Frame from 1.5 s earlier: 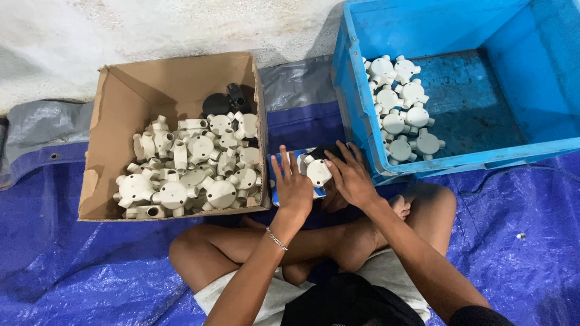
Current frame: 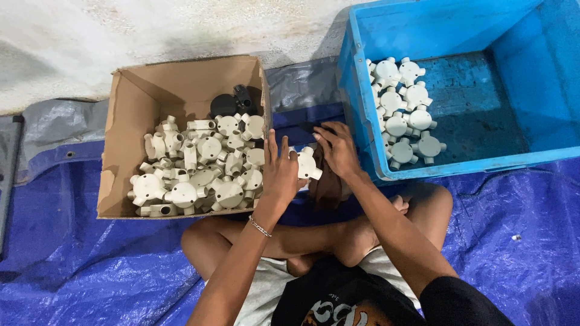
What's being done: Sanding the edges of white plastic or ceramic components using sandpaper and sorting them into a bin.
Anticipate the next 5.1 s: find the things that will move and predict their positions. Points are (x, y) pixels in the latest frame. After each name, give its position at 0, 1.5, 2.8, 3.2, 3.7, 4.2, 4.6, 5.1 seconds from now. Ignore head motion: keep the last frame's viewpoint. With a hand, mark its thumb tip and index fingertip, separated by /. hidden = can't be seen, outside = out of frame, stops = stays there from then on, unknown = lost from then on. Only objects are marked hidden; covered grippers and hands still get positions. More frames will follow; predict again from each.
white round plastic junction box: (306, 165) (320, 165) (410, 91) (399, 97) (393, 95) stops
left hand: (308, 181)/(292, 154) (329, 181)/(314, 154) (415, 130)/(398, 102) (407, 129)/(399, 112) (405, 125)/(396, 112) (408, 120)/(396, 110) (405, 125)/(398, 110) (404, 126)/(397, 110)
right hand: (317, 135)/(314, 127) (326, 160)/(327, 146) (413, 106)/(418, 90) (407, 110)/(406, 99) (401, 109)/(399, 94) (401, 107)/(397, 92) (402, 103)/(399, 90) (401, 107)/(403, 87)

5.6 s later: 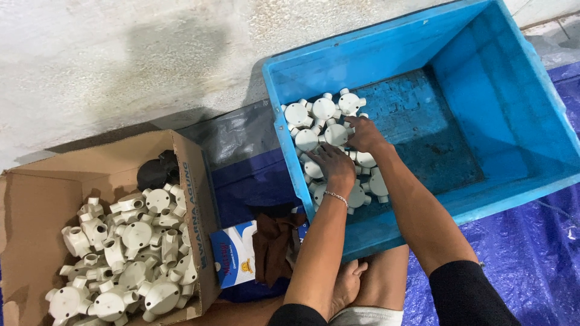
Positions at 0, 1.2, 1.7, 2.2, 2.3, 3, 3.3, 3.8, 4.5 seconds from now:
white round plastic junction box: (336, 135) (336, 135) (334, 141) (333, 147) stops
white round plastic junction box: (169, 246) (169, 246) (169, 246) hidden hidden hidden (170, 239) (182, 243) (257, 250)
left hand: (346, 163)/(332, 147) (341, 159)/(333, 145) (321, 156)/(317, 161) (207, 200)/(206, 206) (185, 215)/(186, 215) (179, 232)/(185, 233) (173, 245)/(179, 240) (190, 250)/(187, 207) (254, 253)/(250, 223)
right hand: (348, 143)/(345, 119) (349, 151)/(349, 124) (314, 177)/(316, 158) (202, 235)/(211, 209) (184, 242)/(190, 221) (177, 254)/(186, 240) (172, 254)/(175, 243) (175, 275)/(168, 239) (259, 279)/(256, 236)

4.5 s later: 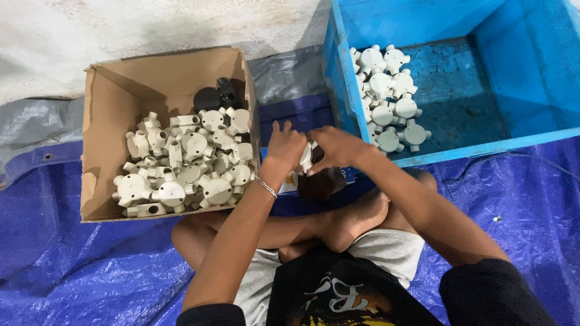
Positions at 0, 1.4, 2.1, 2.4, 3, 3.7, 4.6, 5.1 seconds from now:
white round plastic junction box: (306, 158) (299, 160) (300, 164) (301, 162) (300, 162) (298, 167) (301, 165) (298, 162)
brown sandpaper sheet: (321, 183) (313, 166) (319, 172) (319, 173) (313, 173) (318, 175) (320, 178) (309, 172)
left hand: (297, 169)/(298, 142) (305, 175)/(293, 147) (303, 177)/(295, 149) (305, 178)/(295, 149) (301, 183)/(295, 149) (302, 184)/(297, 149) (303, 187)/(296, 148) (299, 183)/(296, 148)
right hand: (309, 176)/(308, 144) (308, 172)/(303, 158) (308, 171)/(305, 156) (310, 173)/(307, 164) (295, 177)/(291, 170) (304, 170)/(301, 159) (309, 164)/(305, 156) (299, 182)/(298, 175)

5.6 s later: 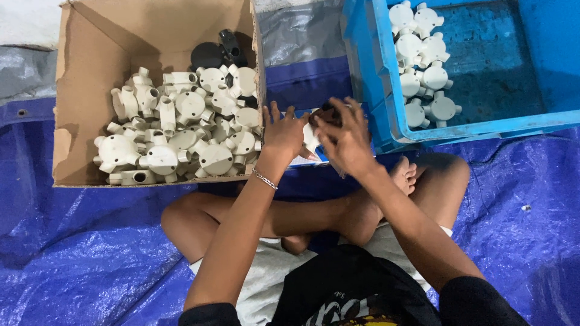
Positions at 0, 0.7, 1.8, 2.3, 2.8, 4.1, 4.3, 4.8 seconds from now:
brown sandpaper sheet: (330, 131) (322, 137) (333, 142) (333, 141) (325, 142) (338, 148) (336, 147) (330, 150)
left hand: (311, 157)/(307, 115) (307, 156)/(307, 117) (309, 162)/(309, 122) (310, 164)/(311, 124) (309, 164)/(310, 123) (310, 172)/(306, 126) stops
right hand: (319, 131)/(315, 122) (309, 150)/(305, 144) (316, 145)/(309, 128) (321, 142)/(316, 131) (311, 156)/(308, 153) (332, 157)/(327, 145) (326, 153)/(318, 139) (323, 142)/(316, 128)

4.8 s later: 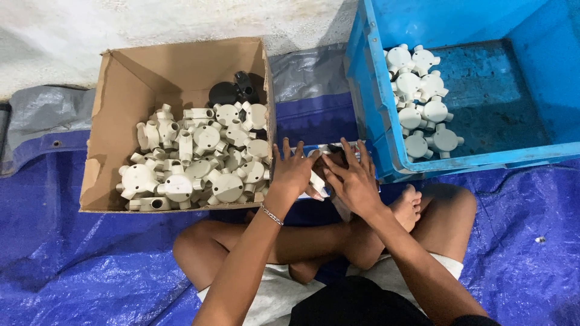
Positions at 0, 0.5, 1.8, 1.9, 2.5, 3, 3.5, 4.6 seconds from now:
left hand: (320, 200)/(317, 153) (313, 194)/(316, 155) (320, 199)/(316, 154) (318, 199)/(315, 154) (319, 200)/(317, 153) (315, 189)/(317, 154) (316, 197)/(317, 154) (316, 197)/(311, 153)
right hand: (328, 172)/(322, 159) (315, 195)/(309, 186) (331, 169)/(326, 158) (320, 183)/(315, 173) (336, 167)/(336, 162) (328, 159)/(334, 158) (330, 161)/(334, 159) (316, 148)/(318, 144)

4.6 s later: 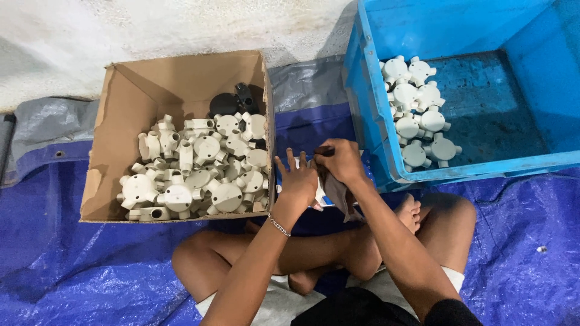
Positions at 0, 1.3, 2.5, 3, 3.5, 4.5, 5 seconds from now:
brown sandpaper sheet: (336, 184) (336, 189) (330, 195) (342, 189) (355, 192) (331, 191) (330, 192)
left hand: (316, 206)/(312, 163) (321, 206)/(310, 157) (317, 208)/(313, 162) (321, 205)/(311, 161) (314, 196)/(312, 159) stops
right hand: (317, 157)/(318, 153) (336, 190)/(337, 176) (331, 208)/(317, 193) (353, 195)/(338, 182) (365, 187)/(362, 165) (323, 194)/(319, 181) (322, 194)/(316, 181)

